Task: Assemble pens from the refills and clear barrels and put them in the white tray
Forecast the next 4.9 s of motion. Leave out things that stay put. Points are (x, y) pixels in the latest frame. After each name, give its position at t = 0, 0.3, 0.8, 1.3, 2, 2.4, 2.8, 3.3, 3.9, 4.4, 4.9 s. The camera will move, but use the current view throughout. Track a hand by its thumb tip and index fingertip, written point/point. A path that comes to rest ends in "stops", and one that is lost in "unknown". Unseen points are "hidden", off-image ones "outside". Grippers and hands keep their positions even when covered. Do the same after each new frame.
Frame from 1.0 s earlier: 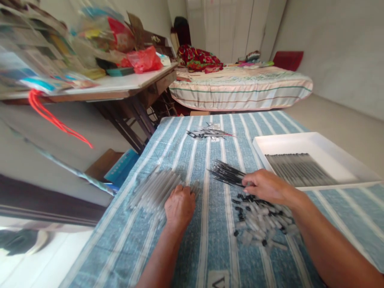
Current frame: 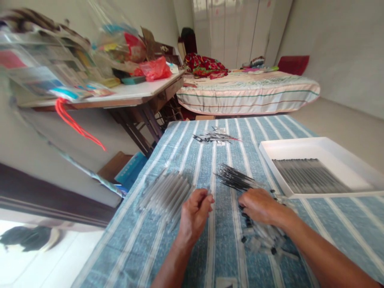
clear pen barrel: (208, 200) (211, 208) (210, 204) (215, 208) (214, 205) (217, 207) (217, 206) (213, 202) (217, 206) (220, 209) (221, 213)
black pen refill: hidden hidden hidden (233, 183) (229, 195) (228, 200) (229, 194) hidden hidden hidden hidden
left hand: (211, 197)/(210, 198) (217, 200)/(220, 203) (217, 204)/(219, 209) (222, 206)/(225, 210) (222, 205)/(224, 206) (224, 208)/(226, 215) (225, 206)/(227, 211) (215, 202)/(218, 200) (223, 207)/(224, 205) (228, 212)/(229, 210) (231, 215)/(232, 215)
right hand: (249, 208)/(249, 212) (238, 201)/(235, 203) (240, 201)/(236, 205) (243, 190)/(242, 189) (240, 195)/(238, 200) (238, 199)/(237, 201) (230, 204)/(224, 205) (237, 204)/(237, 209) (233, 206)/(232, 209) (233, 206)/(232, 206) (234, 209)/(230, 212)

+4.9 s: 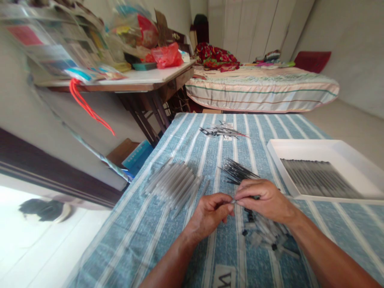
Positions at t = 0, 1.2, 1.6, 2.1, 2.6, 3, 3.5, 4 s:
left hand: (235, 207)/(236, 207) (235, 211)/(237, 219) (232, 209)/(234, 214) stops
right hand: (238, 201)/(234, 203) (238, 208)/(236, 211) (237, 203)/(240, 209) (236, 204)/(244, 212) (233, 199)/(245, 212) (235, 205)/(241, 209) stops

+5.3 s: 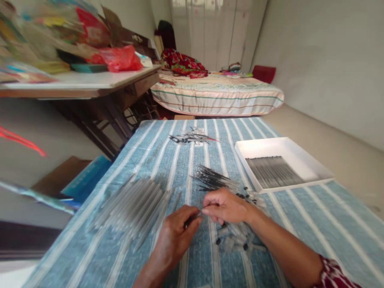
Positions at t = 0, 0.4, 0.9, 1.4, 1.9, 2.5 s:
clear pen barrel: (193, 218) (180, 209) (182, 210) (179, 205) (183, 207) (183, 206)
small clear pen tip: (202, 212) (181, 195) (168, 197) (160, 201) (156, 204) (156, 205)
left hand: (201, 220)/(201, 221) (186, 202)/(184, 202) (181, 201)/(178, 203) (175, 200)/(170, 200) (174, 202)/(170, 201) (174, 202)/(170, 205)
right hand: (204, 214)/(208, 217) (217, 207)/(220, 209) (234, 207)/(232, 210) (222, 205)/(224, 211) (213, 213)/(212, 214) (206, 213)/(208, 210)

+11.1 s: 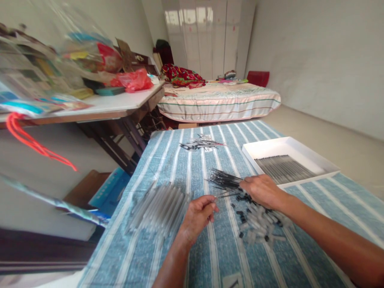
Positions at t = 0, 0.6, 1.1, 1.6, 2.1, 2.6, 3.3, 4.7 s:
clear pen barrel: (208, 204) (210, 205) (215, 209) (216, 203) (224, 208) (226, 212) stops
small clear pen tip: hidden hidden hidden hidden hidden (245, 215) hidden (231, 210)
left hand: (216, 206)/(217, 201) (218, 207)/(219, 203) (221, 211)/(223, 209) (222, 206)/(224, 200) (227, 212)/(231, 206) (231, 216)/(235, 210) (230, 217)/(235, 210) (230, 214)/(230, 214)
right hand: (250, 187)/(246, 190) (248, 188)/(248, 191) (241, 190)/(242, 193) (248, 210)/(251, 213) (256, 218)/(257, 224) (247, 214)/(248, 217) (240, 211)/(240, 216) (232, 207)/(231, 209)

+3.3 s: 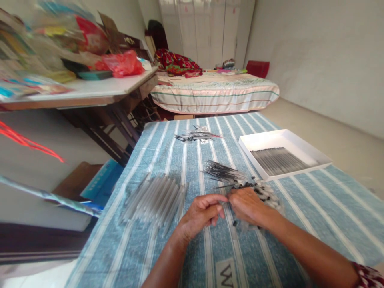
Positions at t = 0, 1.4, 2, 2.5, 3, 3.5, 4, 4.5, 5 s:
left hand: (224, 208)/(228, 201) (224, 205)/(224, 205) (224, 211)/(226, 210) (224, 213)/(226, 209) (224, 213)/(223, 209) (224, 214)/(223, 210) (225, 213)/(223, 209) (223, 208)/(226, 210) (226, 214)/(225, 217)
right hand: (234, 202)/(233, 207) (225, 198)/(225, 200) (227, 205)/(228, 210) (227, 207)/(228, 208) (225, 201)/(235, 214) (225, 203)/(236, 216) (224, 205)/(232, 214) (226, 198)/(238, 208) (228, 197)/(241, 206)

